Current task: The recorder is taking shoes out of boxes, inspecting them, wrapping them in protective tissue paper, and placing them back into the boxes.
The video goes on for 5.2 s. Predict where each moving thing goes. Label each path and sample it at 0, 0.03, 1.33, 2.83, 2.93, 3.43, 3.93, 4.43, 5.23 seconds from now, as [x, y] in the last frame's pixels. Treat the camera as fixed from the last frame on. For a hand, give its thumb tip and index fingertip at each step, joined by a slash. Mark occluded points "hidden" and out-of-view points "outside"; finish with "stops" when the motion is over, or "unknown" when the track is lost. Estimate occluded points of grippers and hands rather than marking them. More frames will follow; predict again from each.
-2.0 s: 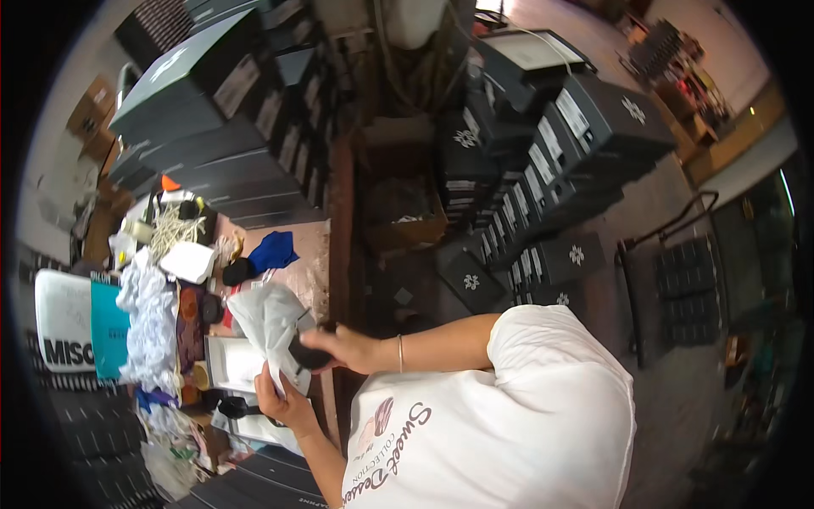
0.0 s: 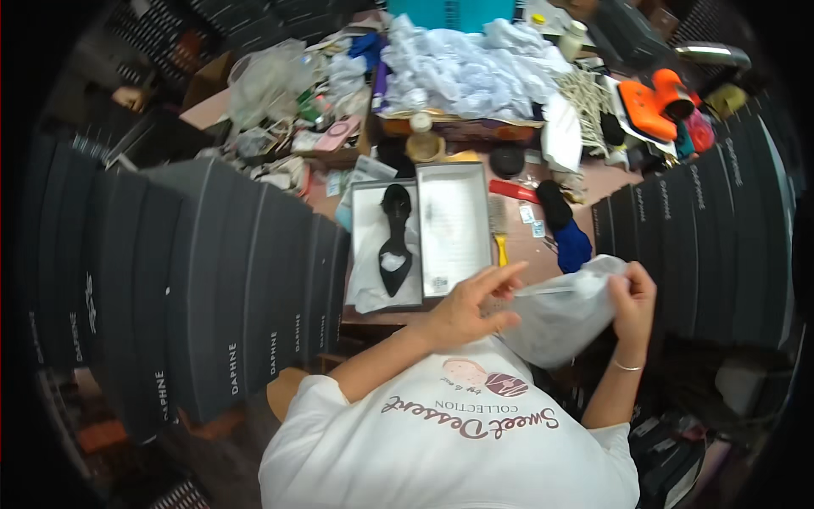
black high-heeled shoe: [396, 239] [396, 239] [419, 346] [474, 282] [481, 280] [455, 265] [426, 250] [406, 317] hidden
white translucent shoe bag: [563, 312] [568, 317] [602, 241] stops
white translucent shoe bag: [373, 270] [373, 270] [373, 270] [432, 239] [439, 236] [479, 206] [446, 256] [407, 307] [552, 264]
left hand: [513, 315]/[524, 267] [479, 296]/[480, 258] [443, 326]/[451, 326] [417, 233]/[412, 222] [430, 237]/[426, 225] [487, 295]/[499, 282] [400, 228]/[406, 221] [354, 274]/[383, 275] [486, 275]/[460, 237]
right hand: [608, 275]/[613, 287] [615, 266]/[620, 279] [457, 348]/[442, 306] [497, 271]/[454, 282] [504, 270]/[458, 278] [471, 257]/[464, 244] [473, 280]/[476, 268] [436, 314]/[430, 307] [545, 276]/[540, 265]

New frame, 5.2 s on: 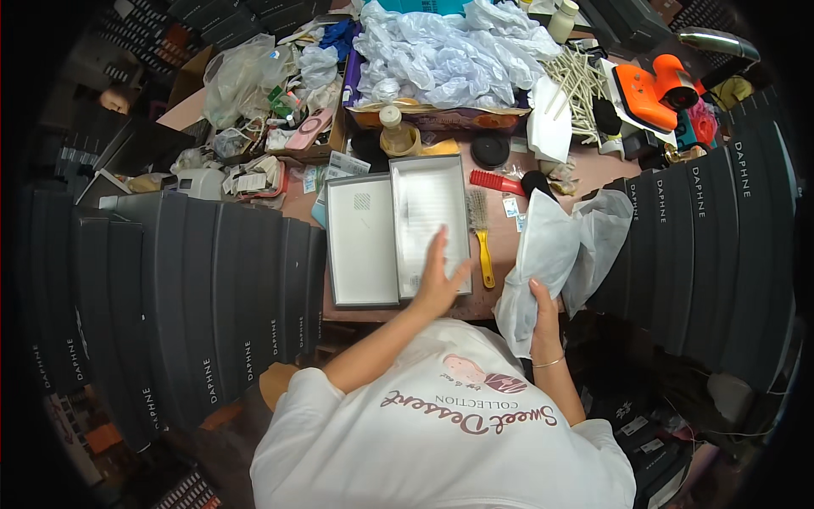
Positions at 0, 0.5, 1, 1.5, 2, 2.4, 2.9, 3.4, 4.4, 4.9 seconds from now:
white translucent shoe bag: [537, 267] [515, 230] [522, 218] [535, 218] [527, 227] [519, 235] [521, 236] [442, 203] [428, 200] hidden
white striped tissue paper: [431, 223] [430, 221] [447, 213] [457, 227] [453, 226] [445, 232] [446, 230] [407, 236] [453, 221] [455, 215]
left hand: [467, 275]/[441, 234] [430, 235]/[418, 239] [477, 239]/[483, 231] [434, 243]/[422, 222] [432, 264]/[450, 242] [416, 237]/[421, 216] [420, 244]/[413, 244] [353, 237]/[349, 246] [397, 277]/[403, 271] [443, 264]/[440, 233]
right hand: [529, 280]/[526, 266] [516, 257]/[514, 234] [521, 238]/[520, 219] [535, 231]/[531, 218] [524, 240]/[524, 223] [515, 248]/[517, 229] [520, 250]/[522, 234] [440, 246]/[445, 224] [415, 267]/[418, 251] [589, 231]/[612, 209]

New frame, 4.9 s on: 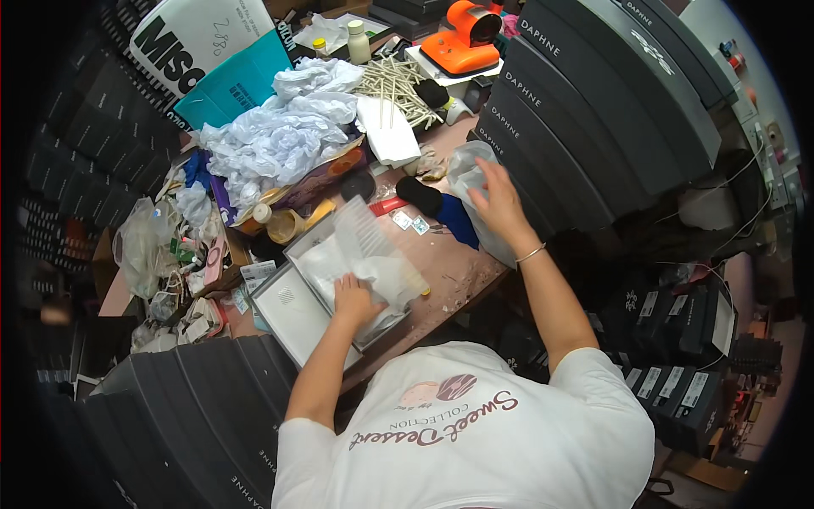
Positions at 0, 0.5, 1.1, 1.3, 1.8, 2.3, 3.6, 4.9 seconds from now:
black high-heeled shoe: hidden hidden hidden hidden [319, 286] hidden [282, 317] [356, 361]
white translucent shoe bag: [478, 191] [486, 211] [371, 305] [326, 310] [315, 275] [264, 289] [316, 356] [347, 334]
left hand: [380, 301]/[363, 278] [371, 297]/[363, 289] [361, 309]/[357, 246] [251, 284]/[264, 279] [264, 292]/[265, 276] [303, 320]/[322, 295] [320, 333]/[317, 306] [344, 369]/[324, 354]
right hand: [469, 194]/[475, 163] [506, 191]/[509, 187] [343, 269]/[335, 261] [275, 289]/[254, 245] [358, 321]/[343, 271] [345, 346]/[329, 303] [345, 378]/[350, 363] [382, 321]/[371, 320]

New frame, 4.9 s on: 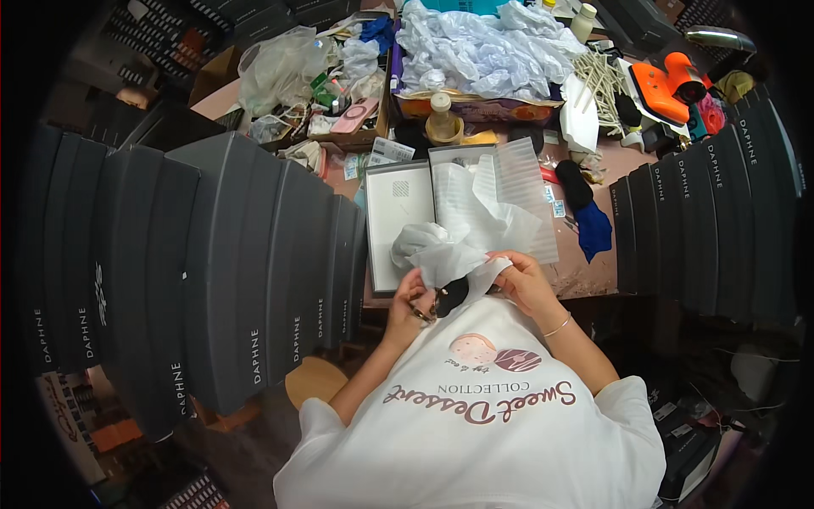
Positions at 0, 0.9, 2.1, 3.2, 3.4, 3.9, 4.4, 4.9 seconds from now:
white translucent shoe bag: [445, 258] [442, 264] [415, 267] [441, 273] [547, 263] [601, 217] stops
white translucent shoe bag: hidden hidden hidden hidden hidden hidden [451, 211] [495, 220]
grey shoe box with white interior: [467, 213] [467, 213] [467, 213] [467, 213] [467, 213] [467, 213] [466, 208] [499, 199]
white striped tissue paper: [492, 207] [492, 207] [492, 207] [492, 207] [492, 207] [479, 203] [432, 213] [515, 188]
left hand: [428, 288]/[413, 263] [407, 281]/[413, 276] [418, 284]/[418, 274] [451, 271]/[460, 257] [510, 244]/[513, 214] [436, 216]/[430, 217] [431, 235]/[424, 224] [462, 211]/[462, 201]
right hand: [496, 266]/[485, 259] [501, 290]/[499, 287] [455, 262]/[452, 257] [473, 286]/[472, 251] [593, 272]/[591, 271] [588, 208]/[583, 196] [470, 241]/[471, 219] [544, 224]/[549, 223]

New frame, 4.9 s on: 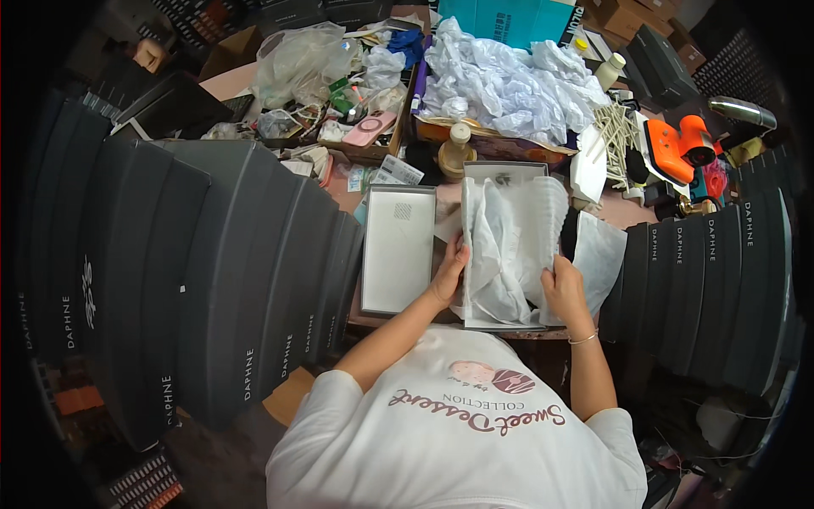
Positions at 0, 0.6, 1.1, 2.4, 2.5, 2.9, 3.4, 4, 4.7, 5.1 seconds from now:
black high-heeled shoe: hidden hidden [489, 313] [512, 303] [511, 302] [490, 291] [512, 301] [493, 293] [474, 301] [485, 310]
white translucent shoe bag: [493, 257] [470, 248] [480, 271] [452, 231] [454, 230] [455, 223] [493, 242] [496, 263] [476, 289] [490, 306]
grey shoe box with white interior: [507, 246] [472, 251] stops
left hand: [463, 245]/[463, 232] [477, 286]/[477, 277] [468, 304]/[468, 301] [422, 252]/[405, 222] [446, 272]/[422, 228] [424, 265]/[427, 250] [491, 315]/[505, 303] [470, 278]/[474, 271] [438, 285]/[443, 280] [470, 301]/[475, 296]
right hand: [541, 268]/[546, 267] [480, 307]/[481, 301] [494, 337]/[497, 328] [548, 300]/[513, 294] [548, 299]/[511, 293] [544, 305]/[505, 301] [512, 296]/[506, 280] [510, 321]/[509, 296] [516, 271]/[501, 241] [457, 285]/[462, 281]

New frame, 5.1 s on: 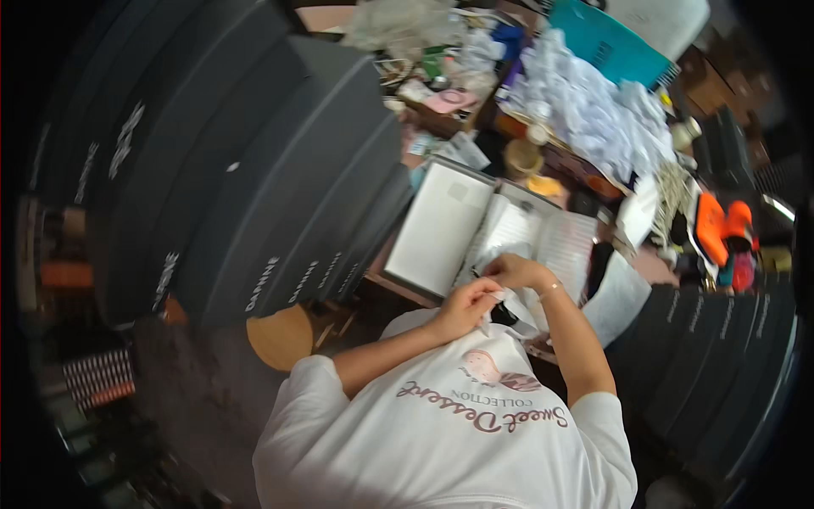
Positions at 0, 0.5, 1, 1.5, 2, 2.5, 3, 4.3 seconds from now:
white translucent shoe bag: [509, 309] [514, 296] [545, 298] [527, 268] [604, 288] [496, 261] hidden hidden
grey shoe box with white interior: [511, 244] [511, 244] [511, 244] [511, 244] [511, 244] [510, 260] stops
white striped tissue paper: [549, 246] [549, 246] [549, 246] [549, 246] [549, 246] [549, 246] [541, 275] [544, 256]
left hand: [495, 296]/[501, 294] [498, 268]/[499, 267] [526, 276]/[528, 272] [513, 268]/[519, 257] [508, 324]/[523, 308] [460, 301]/[455, 310] [483, 319]/[488, 308] [520, 276]/[517, 265]
right hand: [484, 279]/[488, 278] [516, 277]/[519, 274] [561, 290]/[578, 262] [567, 332]/[545, 323] [581, 293]/[576, 282] [491, 295]/[502, 286] [510, 275]/[517, 265] [553, 289]/[552, 293]

